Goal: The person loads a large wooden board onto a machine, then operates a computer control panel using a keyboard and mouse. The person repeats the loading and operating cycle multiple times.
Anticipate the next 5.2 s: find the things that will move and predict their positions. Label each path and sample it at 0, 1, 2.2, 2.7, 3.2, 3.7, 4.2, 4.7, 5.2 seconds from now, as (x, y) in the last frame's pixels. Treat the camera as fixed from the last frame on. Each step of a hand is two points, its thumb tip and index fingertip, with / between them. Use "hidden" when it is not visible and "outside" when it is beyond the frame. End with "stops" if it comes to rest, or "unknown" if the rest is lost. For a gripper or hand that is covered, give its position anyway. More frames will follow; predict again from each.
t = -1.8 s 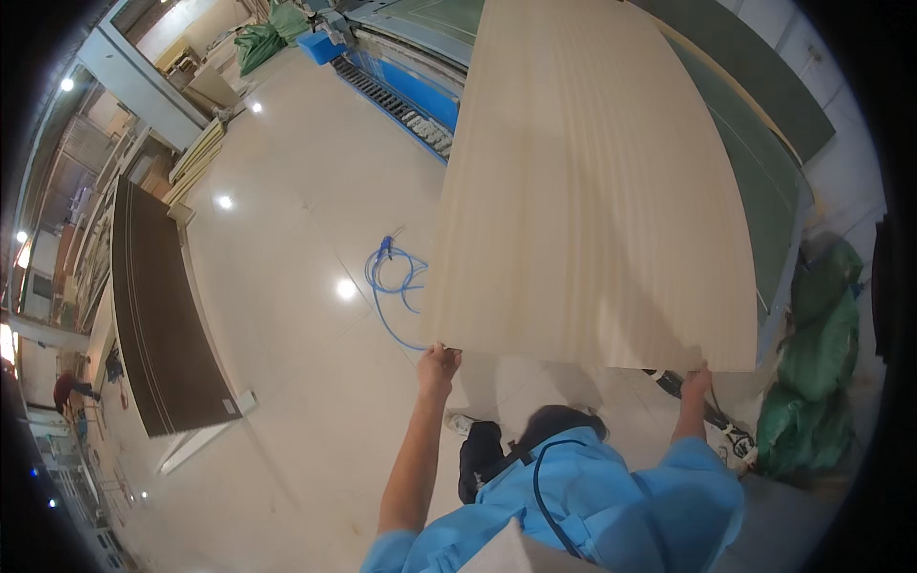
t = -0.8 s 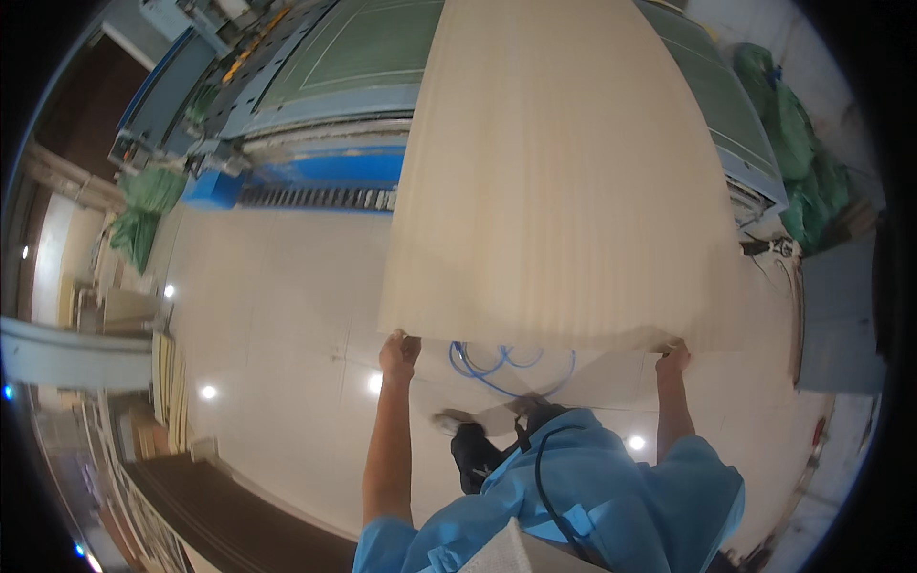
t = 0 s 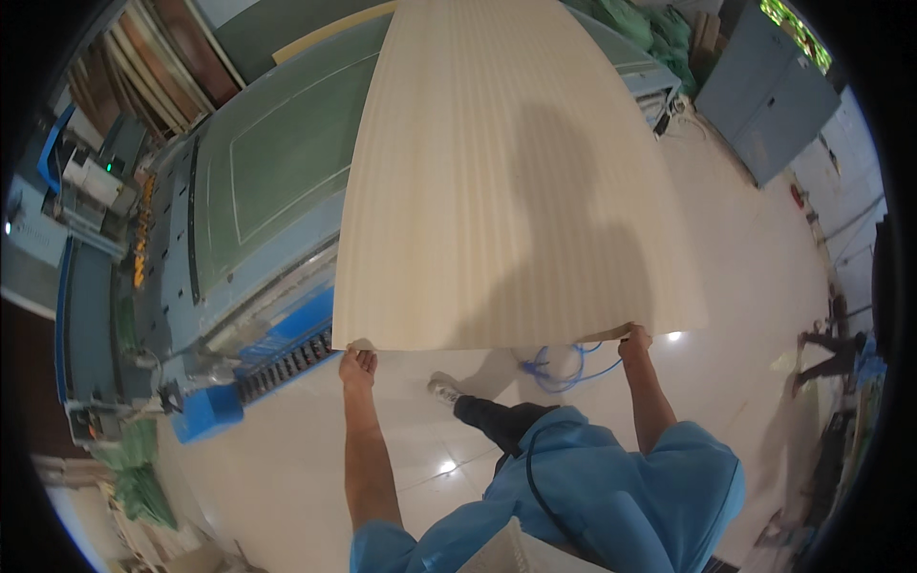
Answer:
large light wooden board: (502, 158) (367, 189) (339, 175) (330, 86) (416, 95) (416, 95) (416, 95) (596, 15) (596, 11)
left hand: (351, 345)/(358, 343) (369, 327)/(375, 318) (341, 346)/(342, 343) (217, 231)/(214, 232) (447, 326)/(448, 322) (600, 192)/(602, 187) (647, 97)/(638, 91) (631, 92)/(623, 75) (617, 67)/(610, 55)
right hand: (630, 320)/(638, 321) (398, 357)/(395, 352) (305, 372)/(321, 378) (311, 348)/(322, 349) (521, 335)/(521, 344) (601, 283)/(601, 290) (680, 171)/(680, 177) (630, 74)/(627, 66) (640, 61)/(636, 60)

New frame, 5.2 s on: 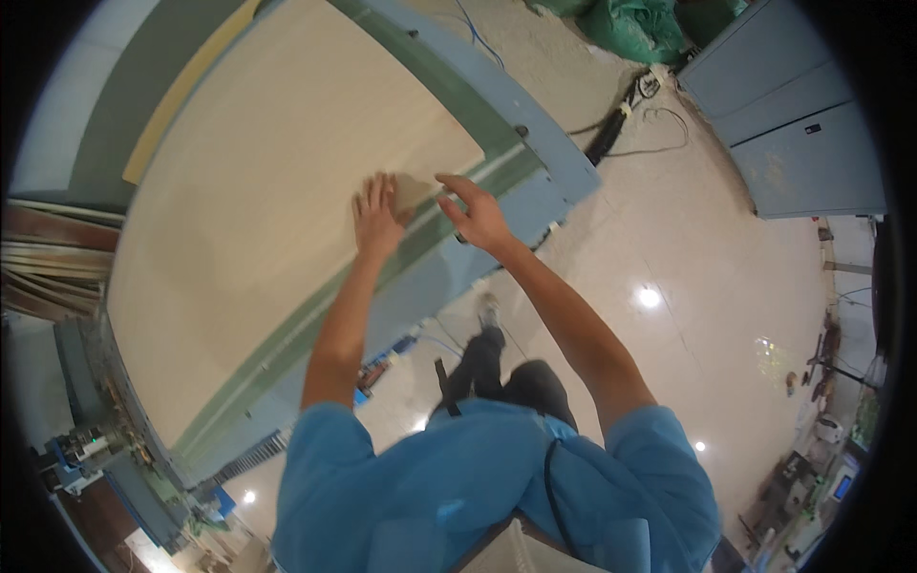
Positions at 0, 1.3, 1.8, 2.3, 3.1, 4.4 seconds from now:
large light wooden board: (265, 193) hidden hidden hidden (274, 252) (274, 252)
left hand: (411, 207)/(395, 180) (776, 344)/(772, 355) (833, 350)/(832, 347) (768, 296)/(764, 292) (814, 294)/(811, 293) (812, 331)/(808, 332)
right hand: (449, 205)/(450, 185) (754, 368)/(748, 367) (725, 434)/(723, 434) (848, 328)/(848, 327) unknown

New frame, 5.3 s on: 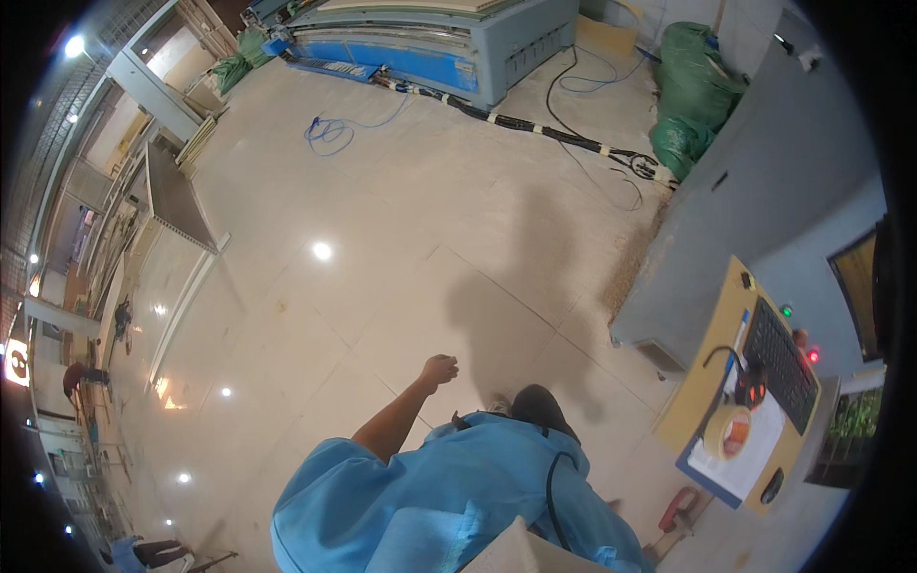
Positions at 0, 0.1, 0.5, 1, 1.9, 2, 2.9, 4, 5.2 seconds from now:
large light wooden board: (401, 4) (401, 4) (401, 4) (401, 4) (401, 4) (401, 4) (401, 4) outside (486, 22)
left hand: (457, 357)/(457, 361) (459, 337)/(460, 341) (427, 269)/(428, 276) (386, 276)/(389, 279) (377, 121)/(378, 127) (368, 126)/(369, 132) (433, 28)/(435, 33) (465, 22)/(467, 28) (459, 20)/(455, 26)
right hand: (627, 472)/(628, 476) (594, 441)/(591, 445) (594, 327)/(590, 336) (496, 148)/(499, 154) (476, 121)/(475, 126) (467, 102)/(468, 107) (481, 23)/(484, 27) outside/(540, 3) outside/(536, 1)

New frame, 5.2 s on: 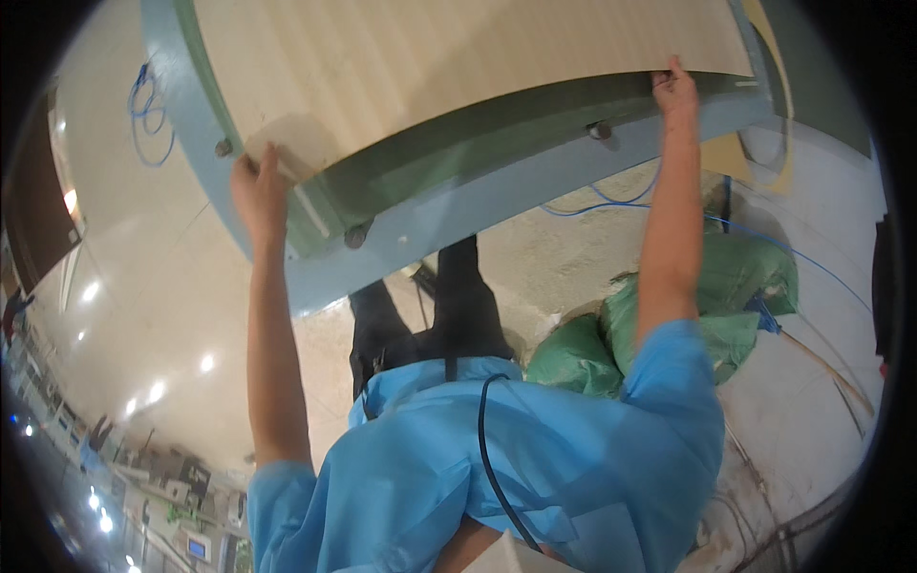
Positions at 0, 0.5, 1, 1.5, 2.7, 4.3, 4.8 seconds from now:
large light wooden board: (444, 43) (443, 37) (445, 49) (449, 60) outside stops
left hand: (270, 148)/(264, 155) (251, 158)/(233, 174) (255, 173)/(239, 187) (270, 213)/(255, 219) (601, 269)/(605, 260) unknown
right hand: (675, 56)/(671, 54) (654, 59)/(651, 59) (660, 70)/(656, 70) (664, 98)/(658, 95) (630, 309)/(628, 309) unknown

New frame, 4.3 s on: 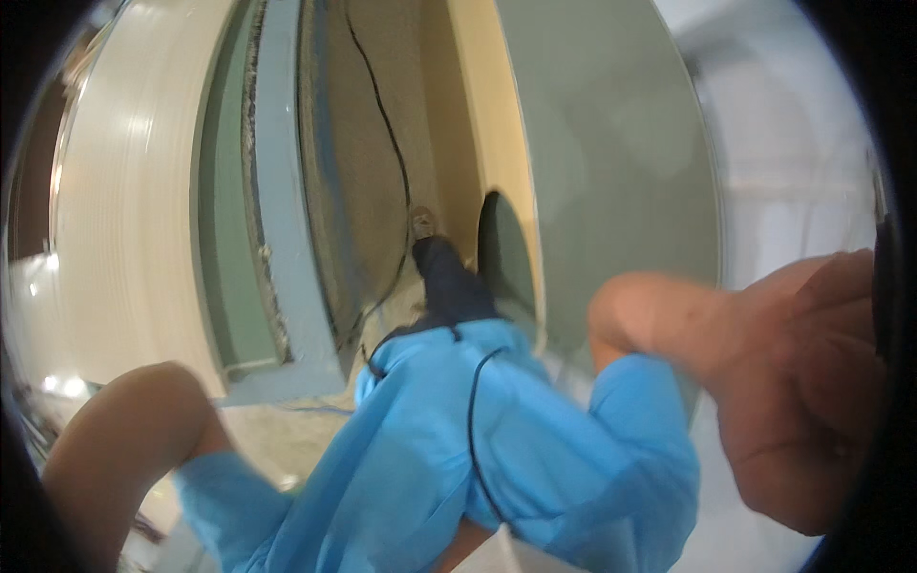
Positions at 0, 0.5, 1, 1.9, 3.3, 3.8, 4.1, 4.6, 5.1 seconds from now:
large light wooden board: (129, 201) (129, 201) (129, 201) (168, 103) (164, 97) (157, 104) (167, 105) (176, 99) (178, 97)

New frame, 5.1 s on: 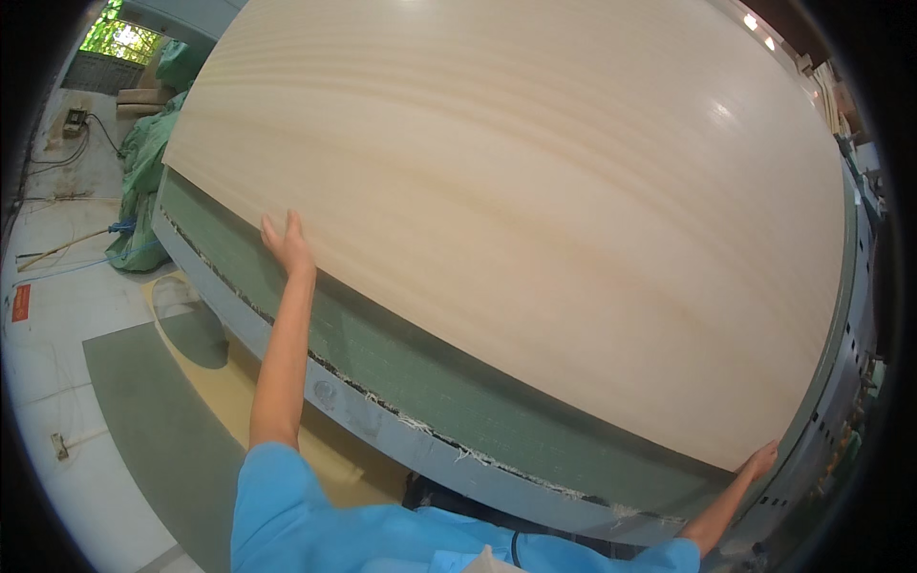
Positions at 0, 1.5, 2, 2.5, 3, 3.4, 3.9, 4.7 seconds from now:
large light wooden board: (537, 165) (595, 108) (468, 54) stops
left hand: (292, 208)/(263, 215) (268, 273)/(270, 251) (346, 505)/(354, 506) (236, 399)/(238, 395) (217, 372)/(221, 371) (157, 269)/(159, 265) (156, 199)/(160, 195) (202, 65)/(208, 61)
right hand: (779, 438)/(773, 447) (512, 333)/(544, 306) (390, 247)/(391, 219) (250, 180)/(257, 166) (199, 173)/(204, 157) (205, 181)/(207, 163) (182, 171)/(188, 168) (182, 183)/(184, 185)

